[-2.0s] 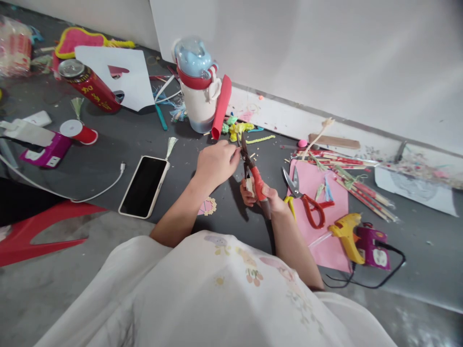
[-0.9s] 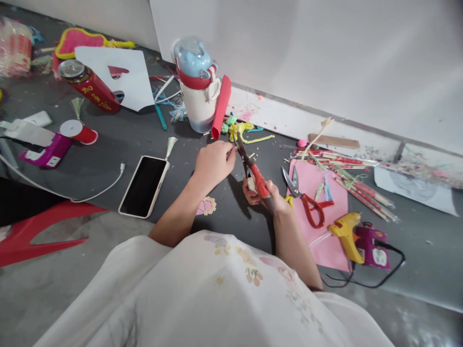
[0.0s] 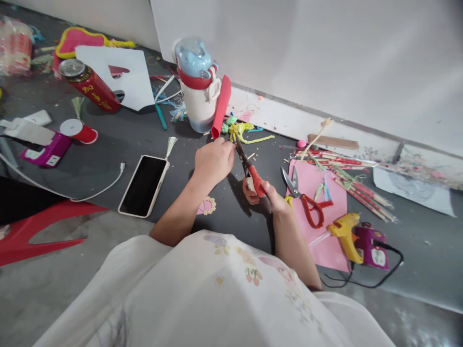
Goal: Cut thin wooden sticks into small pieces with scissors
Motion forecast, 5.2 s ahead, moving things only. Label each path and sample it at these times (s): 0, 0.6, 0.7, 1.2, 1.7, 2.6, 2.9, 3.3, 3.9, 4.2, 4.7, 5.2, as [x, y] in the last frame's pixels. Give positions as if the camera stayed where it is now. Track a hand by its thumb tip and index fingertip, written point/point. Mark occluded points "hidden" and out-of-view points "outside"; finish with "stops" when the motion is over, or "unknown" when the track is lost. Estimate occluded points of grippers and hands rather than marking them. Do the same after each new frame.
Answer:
red-handled pruning shears: [250, 172] [250, 171] [251, 173] [254, 172] [253, 173] [254, 169] [259, 162] [256, 162] [254, 160] [258, 157] [261, 158] [277, 157]
left hand: [233, 148]/[229, 154] [232, 148]/[228, 155] [232, 148]/[228, 155] [235, 149]/[229, 156] [235, 150]/[230, 157] [261, 176]/[248, 173] [272, 175]/[268, 165] [268, 174]/[266, 165] [267, 169]/[258, 169] [272, 167]/[262, 166] [271, 166]/[264, 164] [270, 158]/[263, 162]
right hand: [264, 182]/[247, 186] [250, 182]/[245, 185] [250, 182]/[246, 185] [249, 182]/[245, 185] [254, 179]/[246, 184] [256, 182]/[250, 178] [255, 183]/[253, 161] [247, 184]/[253, 160] [252, 177]/[245, 168] [255, 177]/[254, 174] [256, 174]/[257, 175] [269, 170]/[268, 173]

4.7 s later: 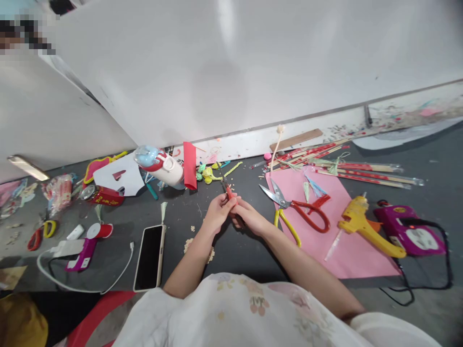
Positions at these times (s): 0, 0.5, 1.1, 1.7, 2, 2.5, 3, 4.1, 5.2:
red-handled pruning shears: [229, 193] [239, 187] [254, 181] [253, 182] [250, 183] [255, 179] [256, 178] [250, 183] [251, 180]
left hand: [238, 197]/[238, 195] [230, 192]/[234, 194] [248, 221]/[242, 215] [248, 216]/[246, 214] [247, 215]/[244, 212] [252, 218]/[245, 212] [239, 227]/[243, 217] unknown
right hand: [229, 209]/[232, 209] [237, 202]/[240, 203] [252, 188]/[249, 191] [252, 186]/[248, 193] [261, 179]/[245, 193] [254, 185]/[246, 192] [255, 185]/[247, 192] [244, 191]/[243, 191] [245, 190]/[244, 191]

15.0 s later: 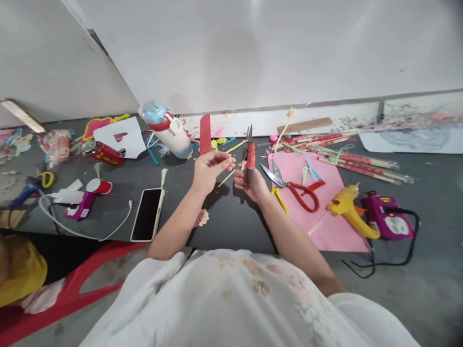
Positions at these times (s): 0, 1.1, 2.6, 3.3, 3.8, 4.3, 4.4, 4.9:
left hand: [232, 160]/[229, 157] [232, 171]/[232, 168] [240, 184]/[241, 181] [243, 185]/[240, 187] [242, 187]/[241, 190] [240, 187]/[243, 187] [242, 189]/[244, 187] [240, 183]/[235, 184]
right hand: [243, 166]/[241, 167] [239, 170]/[241, 166] [248, 163]/[245, 164] [251, 162]/[247, 163] [250, 161]/[247, 162] [249, 161]/[246, 164] [246, 162]/[244, 164] [235, 174]/[242, 169]

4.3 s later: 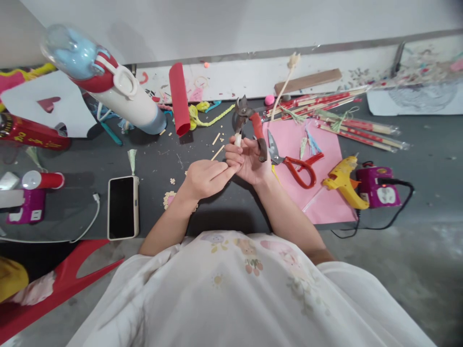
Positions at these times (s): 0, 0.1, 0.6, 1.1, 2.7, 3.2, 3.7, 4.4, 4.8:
red-handled pruning shears: [249, 122] [249, 123] [234, 130] [228, 135] [240, 129] [240, 127] [237, 126] [219, 127] [213, 130]
left hand: [231, 172]/[235, 170] [234, 173]/[236, 170] [232, 167]/[225, 167] [231, 168]/[224, 169] [226, 158]/[235, 159] [222, 157]/[236, 156] [222, 158]/[233, 161] [210, 144]/[212, 141] [213, 148]/[210, 141]
right hand: [242, 136]/[238, 140] [238, 138]/[235, 140] [224, 154]/[232, 148] [222, 157]/[227, 155] [244, 131]/[234, 143] [246, 128]/[221, 145] [243, 130]/[227, 145] unknown

